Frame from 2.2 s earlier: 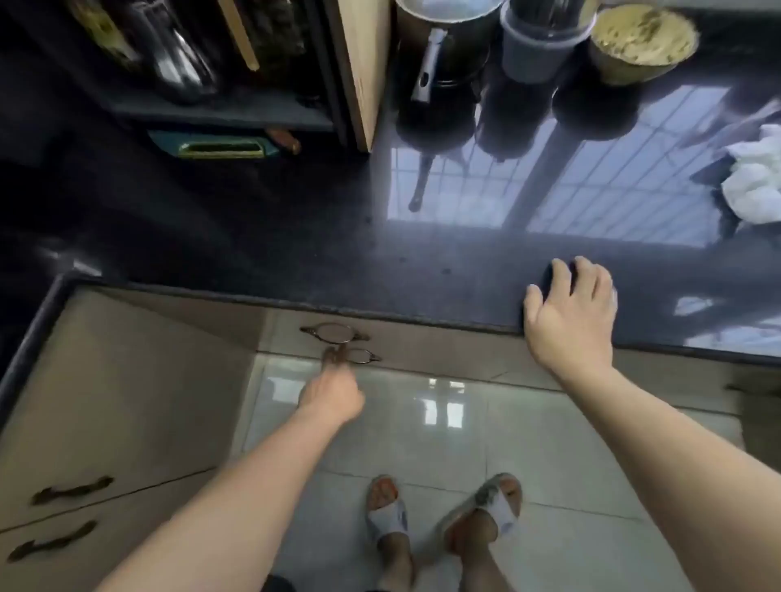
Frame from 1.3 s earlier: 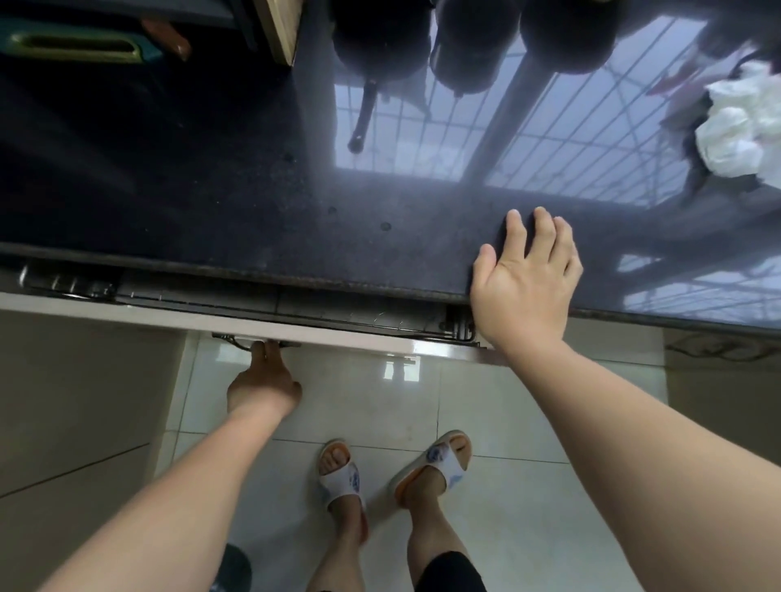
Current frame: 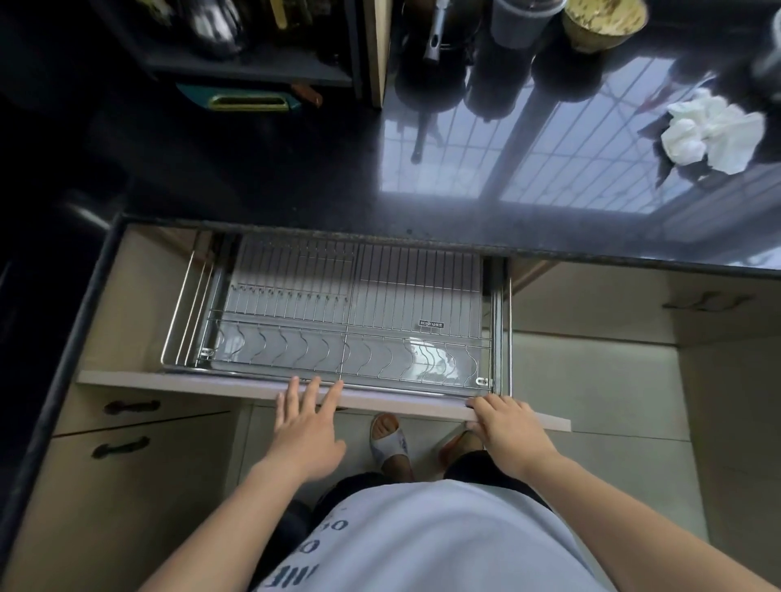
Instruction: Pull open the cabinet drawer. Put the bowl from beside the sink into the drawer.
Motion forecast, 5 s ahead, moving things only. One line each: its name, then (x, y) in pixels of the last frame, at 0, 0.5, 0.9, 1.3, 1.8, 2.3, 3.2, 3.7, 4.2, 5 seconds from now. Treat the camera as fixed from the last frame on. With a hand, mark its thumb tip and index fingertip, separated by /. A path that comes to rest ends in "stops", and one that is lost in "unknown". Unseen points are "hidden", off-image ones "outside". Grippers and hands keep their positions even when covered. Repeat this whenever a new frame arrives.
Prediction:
cabinet drawer with wire dish rack: (342, 320) (340, 338) (353, 353) (333, 280) stops
left hand: (339, 432)/(336, 372) (334, 460)/(333, 397) (374, 450)/(367, 416) (765, 435)/(741, 409) outside outside outside outside outside outside
right hand: (468, 418)/(467, 402) (482, 445)/(466, 423) (502, 459)/(490, 438) (778, 517)/(767, 481) outside outside outside outside outside outside

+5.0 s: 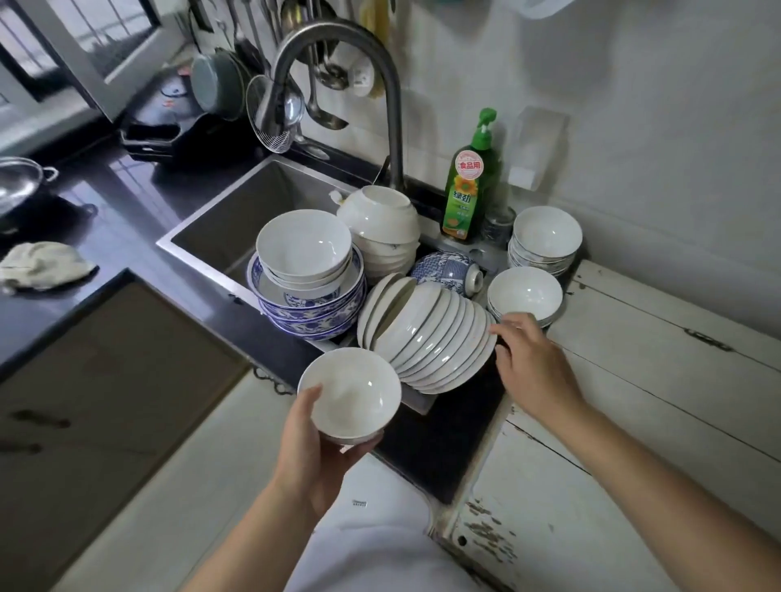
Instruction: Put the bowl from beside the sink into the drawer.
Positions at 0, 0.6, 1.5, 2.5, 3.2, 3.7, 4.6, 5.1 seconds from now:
small white bowl with floral band: (349, 395) (341, 412) (167, 526) outside hidden hidden hidden hidden
small white bowl with floral band: (525, 297) (525, 294) (203, 456) outside outside outside outside outside
left hand: (328, 386)/(341, 379) (322, 403)/(333, 393) (145, 536)/(169, 510) unknown
right hand: (500, 350)/(491, 332) (556, 332)/(545, 327) (253, 469)/(275, 469) outside outside outside outside outside

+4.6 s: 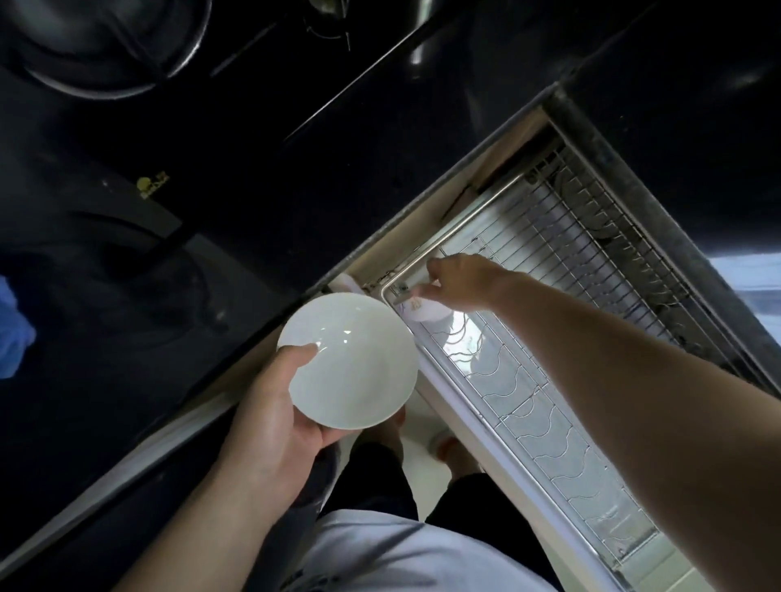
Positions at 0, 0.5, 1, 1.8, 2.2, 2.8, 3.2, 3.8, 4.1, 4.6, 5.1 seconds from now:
small white bowl with floral band: (348, 360) (362, 358) (384, 332) (398, 322) (510, 310) (543, 362) (504, 361) (461, 322) (451, 314) (456, 325) (456, 325)
small white bowl with floral band: (427, 297) (434, 292) (434, 296) (440, 287) stops
left hand: (323, 344)/(336, 327) (337, 338)/(350, 319) (360, 310)/(370, 283) (381, 303)/(388, 280) (470, 292)/(516, 321) (519, 369)/(529, 372) (487, 369)/(499, 361) (400, 310)/(409, 308) (400, 310)/(409, 312) (400, 316)/(404, 323) (701, 573)/(686, 563)
right hand: (416, 285)/(434, 279) (447, 262)/(447, 258) (449, 265)/(446, 271) (408, 312)/(457, 259) (586, 362)/(556, 278) (578, 335)/(520, 338) (473, 401)/(521, 301) (441, 349)/(480, 279) (429, 342)/(473, 275) (462, 360)/(523, 311) outside

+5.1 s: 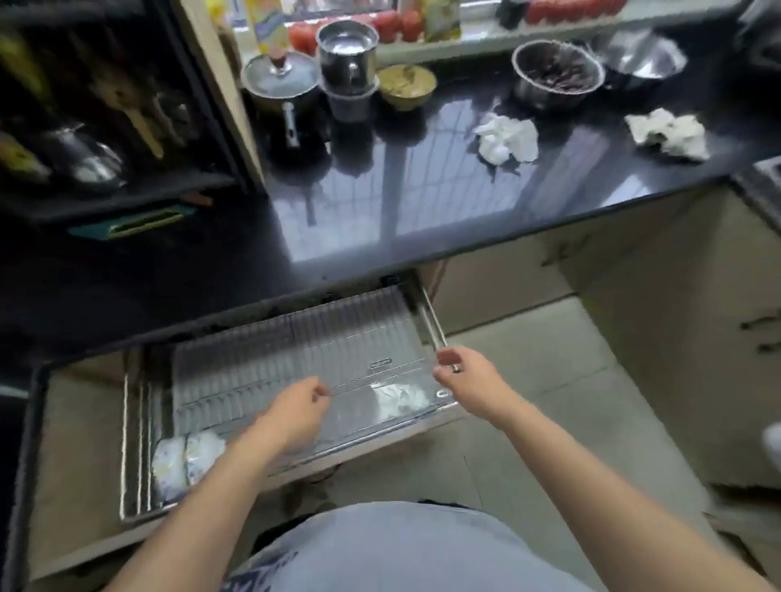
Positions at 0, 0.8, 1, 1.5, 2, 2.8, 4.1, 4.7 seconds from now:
left hand: (316, 400)/(323, 400) outside outside outside outside outside outside outside
right hand: (429, 373)/(431, 360) outside outside outside outside outside outside outside

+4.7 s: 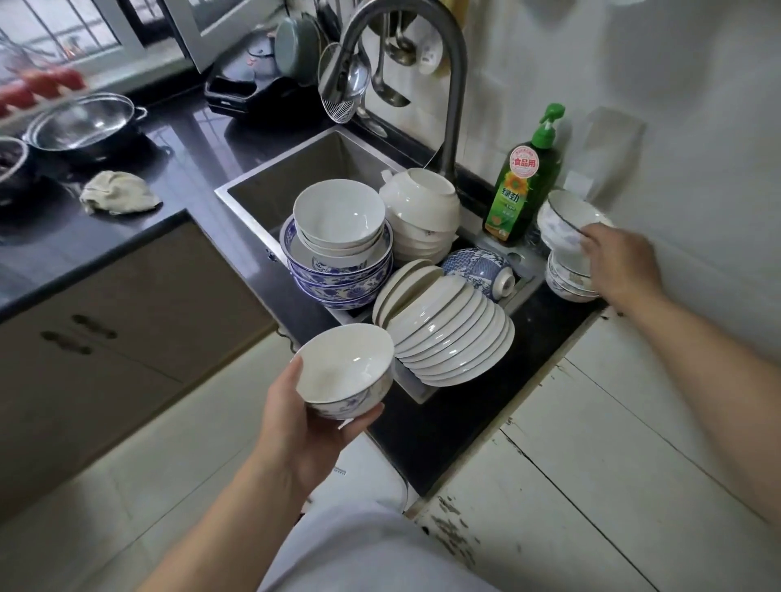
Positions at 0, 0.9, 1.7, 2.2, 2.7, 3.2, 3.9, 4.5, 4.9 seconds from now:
small white bowl with floral band: (345, 371) outside outside outside outside outside outside outside outside
small white bowl with floral band: (571, 223) (146, 490) outside outside outside outside outside outside outside
left hand: (312, 357)/(341, 353) outside/(5, 518) outside outside outside outside outside outside outside
right hand: (585, 240)/(583, 242) (147, 517)/(157, 508) outside outside outside outside outside outside outside

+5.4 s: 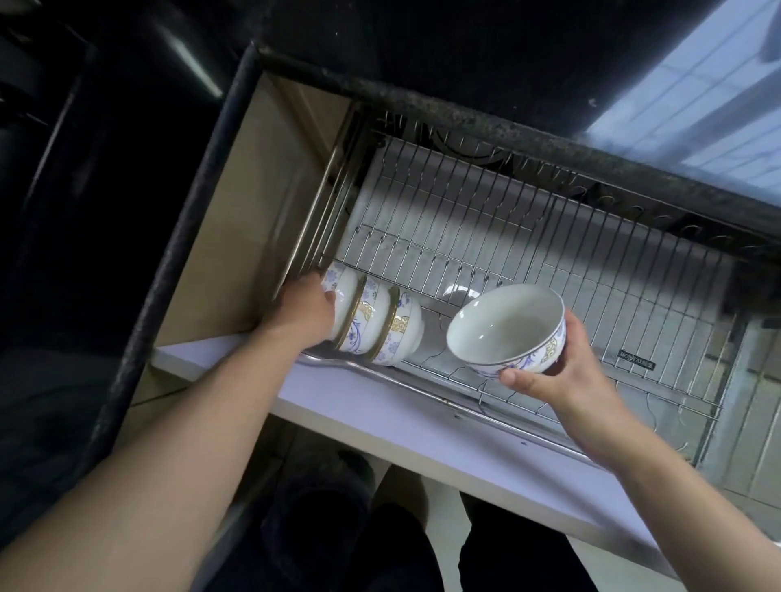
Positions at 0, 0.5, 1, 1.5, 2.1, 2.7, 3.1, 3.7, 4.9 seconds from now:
small white bowl with floral band: (508, 330) (490, 329) (492, 347) (435, 343) (427, 339) (449, 369) (449, 369) hidden hidden
left hand: (328, 292)/(317, 286) (338, 297)/(327, 300) (403, 342)/(412, 288) (333, 332)/(332, 320) (321, 332)/(325, 342) (335, 366)/(342, 387) outside unknown
right hand: (494, 389)/(531, 299) (475, 384)/(512, 296) (469, 403)/(508, 303) (414, 383)/(445, 299) (408, 379)/(441, 295) (737, 537)/(723, 499) outside unknown

